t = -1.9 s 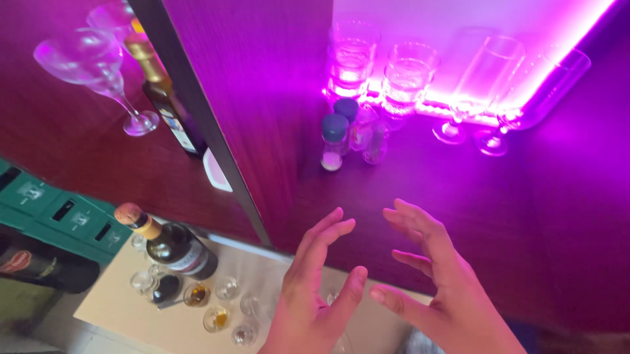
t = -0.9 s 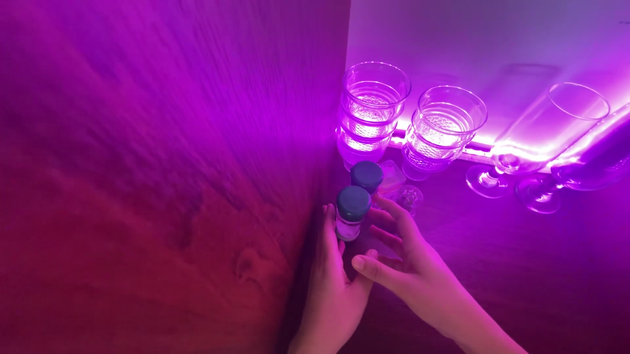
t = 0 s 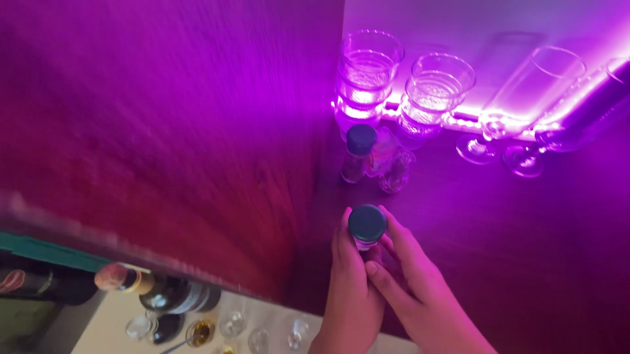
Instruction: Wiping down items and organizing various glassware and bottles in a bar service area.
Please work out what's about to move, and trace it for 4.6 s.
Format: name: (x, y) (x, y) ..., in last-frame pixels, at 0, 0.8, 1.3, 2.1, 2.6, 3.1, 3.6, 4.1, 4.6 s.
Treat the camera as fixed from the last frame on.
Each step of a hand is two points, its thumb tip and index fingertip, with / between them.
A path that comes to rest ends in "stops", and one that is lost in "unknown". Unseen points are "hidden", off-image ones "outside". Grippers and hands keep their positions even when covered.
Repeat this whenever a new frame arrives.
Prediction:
green-capped jar of white seasoning: (366, 229) outside outside outside stops
small clear glass shaker: (398, 172) (398, 172) (398, 172) (398, 172) (398, 172) (398, 172) (398, 172) (411, 176) (450, 225)
left hand: (378, 251)/(347, 210) outside outside outside outside (525, 336)/(499, 267) (435, 217)/(409, 176) (430, 221)/(401, 165) (461, 278)/(436, 205)
right hand: (371, 269)/(382, 212) outside outside outside outside (550, 343)/(550, 227) (436, 213)/(447, 162) (408, 203)/(427, 154) (444, 262)/(464, 199)

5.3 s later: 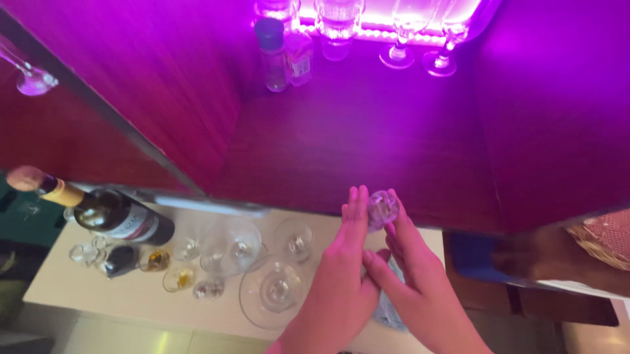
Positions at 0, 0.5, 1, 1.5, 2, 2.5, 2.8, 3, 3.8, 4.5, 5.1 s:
small clear glass shaker: (381, 209) (383, 276) (363, 260) (356, 263) (343, 248) stops
green-capped jar of dark seasoning: (273, 54) (273, 54) (273, 54) (273, 54) (273, 54) (273, 54) (273, 54) (273, 54) (241, 51) (261, 80) (320, 218)
left hand: (371, 256)/(354, 182) (398, 319)/(367, 263) (380, 288)/(347, 257) (377, 292)/(341, 262) (385, 321)/(341, 263) (300, 221)/(261, 152) (258, 119)/(236, 75) (251, 94)/(229, 54) (246, 64)/(206, 23) (251, 90)/(236, 58) (311, 234)/(288, 191)
right hand: (368, 261)/(391, 194) (381, 318)/(389, 269) (370, 297)/(365, 250) (369, 297)/(362, 249) (401, 276)/(398, 232) (304, 194)/(301, 140) (263, 110)/(267, 69) (253, 84)/(258, 48) (242, 57)/(247, 30) (259, 104)/(262, 52) (328, 263)/(334, 191)

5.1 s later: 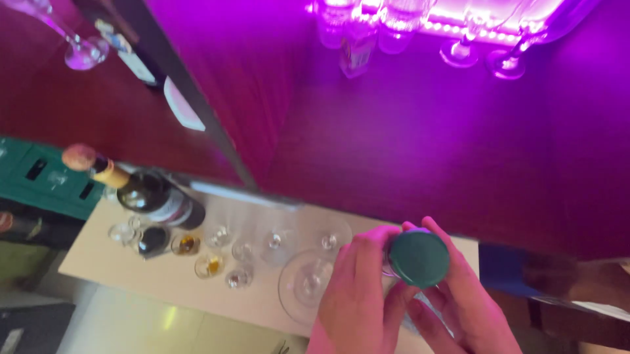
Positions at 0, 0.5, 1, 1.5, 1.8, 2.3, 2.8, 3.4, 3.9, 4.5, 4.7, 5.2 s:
green-capped jar of dark seasoning: (415, 258) (380, 319) (373, 303) stops
clear square plastic container: (357, 49) (357, 49) (357, 49) (357, 49) (357, 49) (357, 49) (357, 49) (349, 49) (365, 53) (408, 156) (424, 191) (486, 272)
left hand: (410, 277)/(390, 227) (387, 337)/(370, 303) (374, 317)/(364, 290) (379, 340)/(359, 300) (404, 326)/(383, 287) (402, 168)/(376, 130) (362, 72)/(326, 26) (353, 69)/(323, 25) (358, 63)/(343, 26) (408, 170)/(382, 120) (428, 217)/(401, 164) (491, 304)/(472, 246)
right hand: (416, 305)/(428, 226) outside/(387, 300) (380, 341)/(376, 288) (403, 333)/(398, 288) (444, 316)/(442, 271) (421, 155)/(427, 100) (359, 74)/(376, 35) (353, 63)/(372, 19) (363, 54)/(380, 5) (408, 193)/(438, 113) (422, 241)/(458, 159) (507, 340)/(529, 250)

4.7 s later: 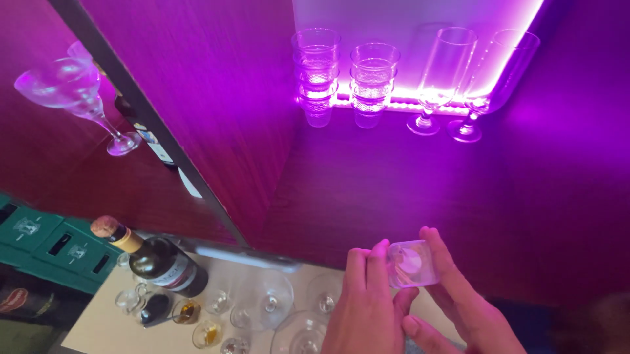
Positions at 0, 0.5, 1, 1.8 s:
clear square plastic container: (411, 265) outside outside outside
left hand: (410, 290)/(381, 240) outside/(455, 319) outside outside
right hand: (406, 315)/(429, 234) outside/(507, 322) outside outside

